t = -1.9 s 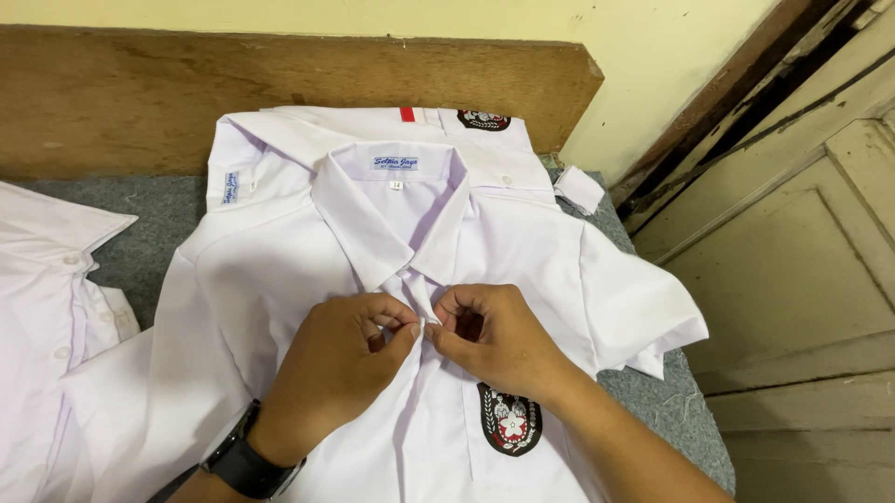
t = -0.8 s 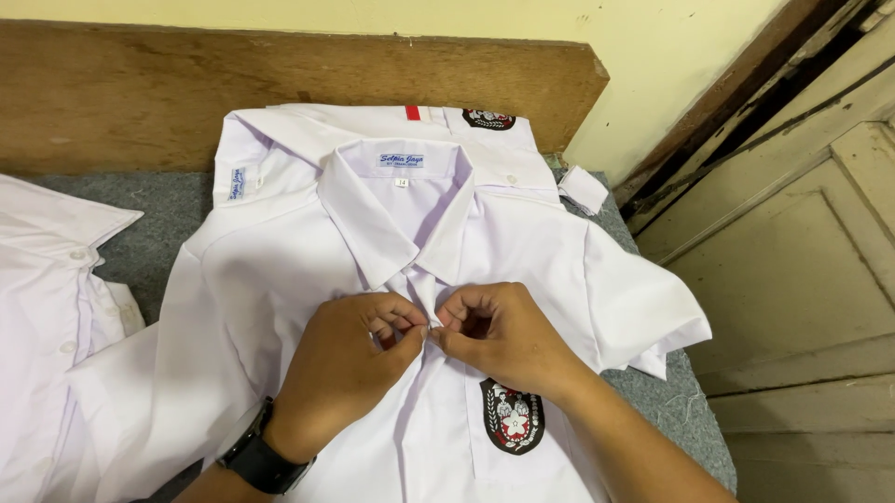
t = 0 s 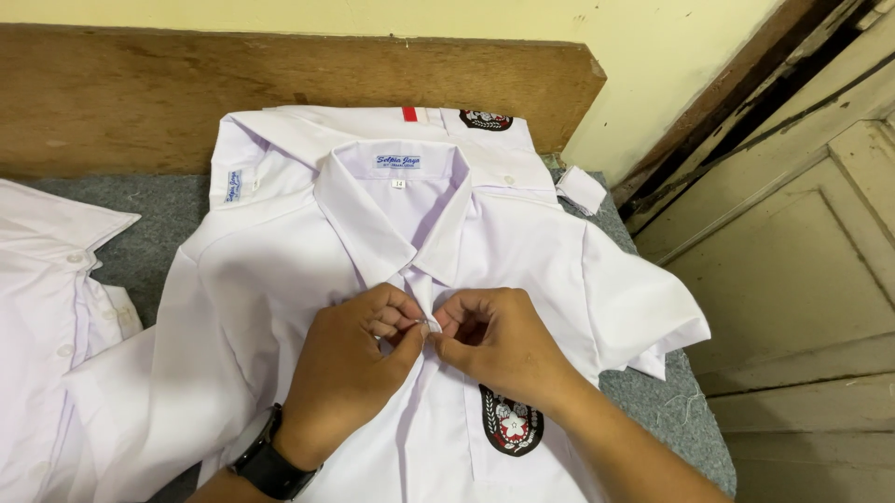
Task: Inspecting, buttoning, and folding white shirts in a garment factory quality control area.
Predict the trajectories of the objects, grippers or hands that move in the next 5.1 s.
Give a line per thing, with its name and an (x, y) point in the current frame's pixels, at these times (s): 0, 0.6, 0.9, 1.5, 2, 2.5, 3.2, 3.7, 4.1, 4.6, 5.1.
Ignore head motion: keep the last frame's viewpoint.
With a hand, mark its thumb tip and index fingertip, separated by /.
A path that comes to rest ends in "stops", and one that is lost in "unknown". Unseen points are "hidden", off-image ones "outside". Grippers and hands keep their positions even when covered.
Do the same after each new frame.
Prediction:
left hand: (419, 330)/(421, 330) (413, 323)/(427, 308) (417, 335)/(441, 307) (416, 320)/(441, 306) (412, 312)/(426, 324) (410, 311)/(420, 324) (409, 312)/(416, 343) (378, 295)/(410, 273) (463, 188)/(430, 197) (439, 211)/(425, 205) (389, 388)/(393, 403)
right hand: (432, 338)/(441, 343) (430, 339)/(447, 338) (431, 335)/(447, 336) (436, 334)/(446, 325) (441, 332)/(458, 342) (437, 329)/(455, 347) (443, 322)/(442, 330) (437, 311)/(432, 316) (492, 257)/(495, 235) (420, 366)/(412, 360) (426, 394)/(417, 386)

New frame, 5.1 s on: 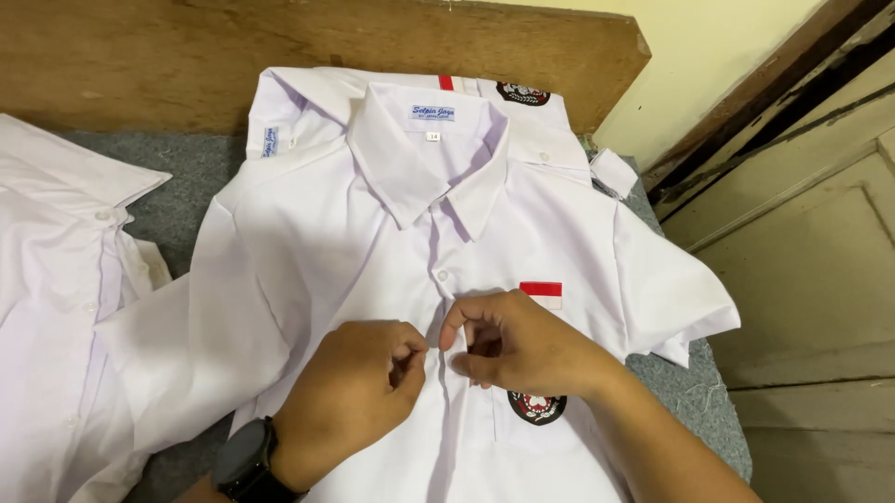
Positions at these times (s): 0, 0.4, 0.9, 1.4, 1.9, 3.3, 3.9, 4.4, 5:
white short-sleeved uniform shirt: (434, 354) (441, 355) (444, 354) (444, 358) (444, 355) (445, 361) stops
left hand: (415, 357)/(418, 372) (459, 357)/(453, 375) (454, 354)/(454, 370) (440, 360)/(427, 374) (438, 358)/(434, 379) (450, 356)/(450, 358) (451, 362)/(452, 368) (450, 363)/(448, 375) (432, 375)/(435, 365)
right hand: (452, 365)/(444, 356) (466, 357)/(474, 326) (465, 360)/(472, 303) (476, 356)/(473, 319) (454, 364)/(462, 316) (450, 369)/(461, 367) (461, 365)/(467, 371) (456, 359)/(474, 380) (457, 373)/(471, 386)

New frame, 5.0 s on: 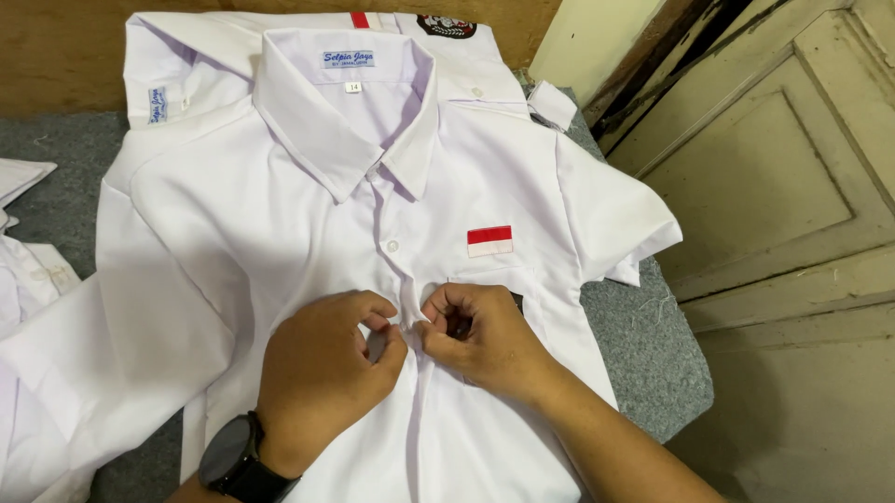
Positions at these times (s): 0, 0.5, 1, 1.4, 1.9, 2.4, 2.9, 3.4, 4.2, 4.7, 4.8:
left hand: (393, 336)/(395, 325) (391, 329)/(397, 346) (379, 340)/(380, 353) (403, 328)/(402, 334) (401, 326)/(404, 328) (400, 320)/(409, 329) (390, 322)/(402, 333) (382, 311)/(409, 310) (385, 303)/(399, 317) stops
right hand: (418, 330)/(433, 340) (416, 335)/(425, 338) (439, 329)/(448, 330) (415, 332)/(424, 339) (413, 327)/(417, 330) (406, 341)/(419, 334) (412, 332)/(413, 325) (417, 333)/(425, 330) (415, 330)/(416, 326) (417, 329)/(429, 334) (416, 329)/(428, 333)

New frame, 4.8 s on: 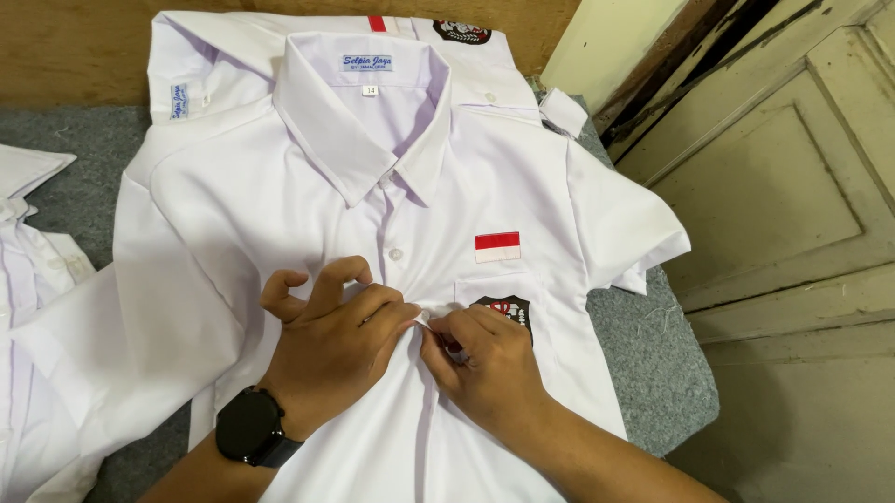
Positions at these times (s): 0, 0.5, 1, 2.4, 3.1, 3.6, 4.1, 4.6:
white short-sleeved uniform shirt: (415, 321) (418, 320) (424, 321) (406, 290) (390, 265) stops
left hand: (390, 300)/(406, 319) (403, 294)/(415, 326) (414, 308)/(417, 337) (132, 166)/(107, 117) (385, 359)/(395, 368) (397, 346)/(393, 369) (402, 341)/(406, 356) (410, 345)/(411, 342)
right hand: (424, 331)/(436, 335) (430, 312)/(424, 323) (443, 314)/(446, 325) (547, 98)/(602, 119) (400, 350)/(429, 354) (423, 344)/(448, 359) (422, 345)/(450, 355) (419, 352)/(433, 355)

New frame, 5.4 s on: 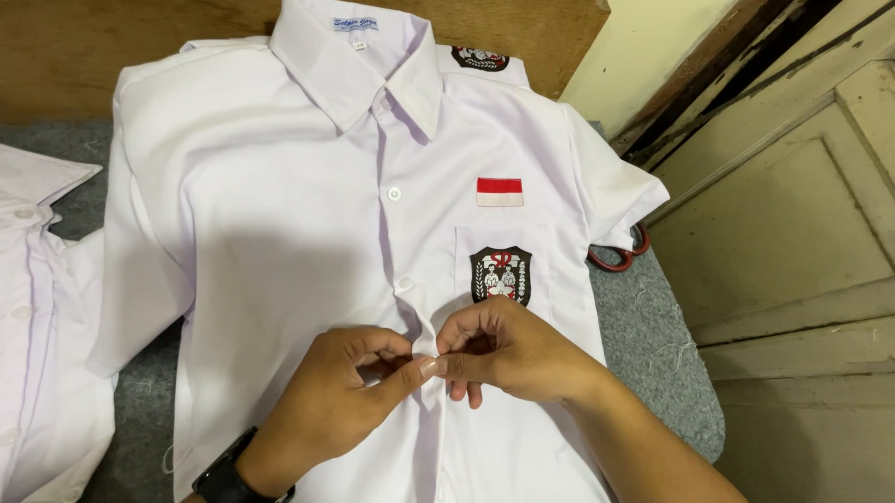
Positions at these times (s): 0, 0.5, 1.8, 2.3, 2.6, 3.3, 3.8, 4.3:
left hand: (431, 359)/(410, 390) (421, 358)/(395, 381) (410, 374)/(407, 376) (417, 377)/(436, 370) (418, 374)/(428, 366) (417, 372)/(402, 382) stops
right hand: (430, 369)/(438, 376) (431, 364)/(439, 372) (440, 368)/(456, 368) (437, 375)/(443, 380) stops

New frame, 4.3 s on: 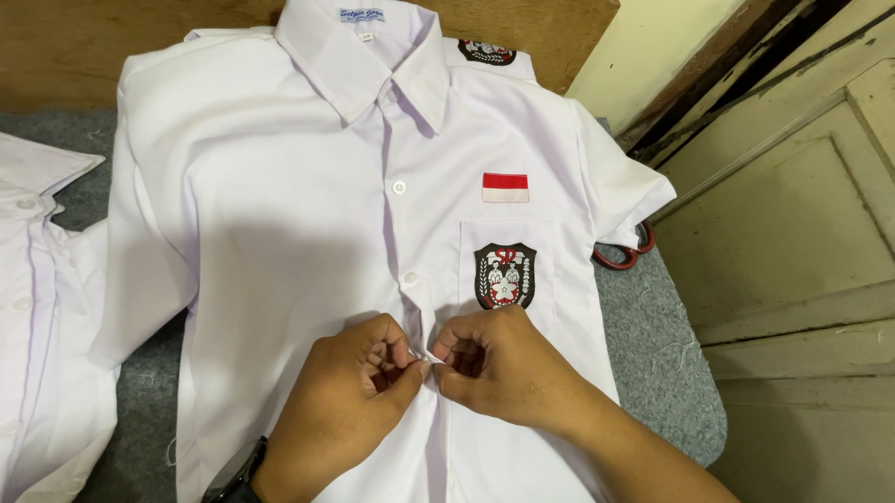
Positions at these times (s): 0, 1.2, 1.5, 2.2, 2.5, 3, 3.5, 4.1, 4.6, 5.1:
left hand: (418, 368)/(401, 375) (404, 374)/(456, 328) (411, 365)/(431, 342) (407, 343)/(419, 350) (408, 338)/(419, 349) (405, 337)/(422, 355) (411, 338)/(418, 356) (413, 346)/(423, 353) (431, 348)/(425, 376) (417, 343)/(421, 384)
right hand: (441, 373)/(443, 377) (438, 378)/(445, 372) (433, 378)/(436, 374) (433, 371)/(449, 366) (438, 366)/(456, 377) (442, 365)/(454, 370) (436, 359)/(463, 380) (434, 369)/(438, 357) (438, 361)/(447, 370) (453, 368)/(451, 369)

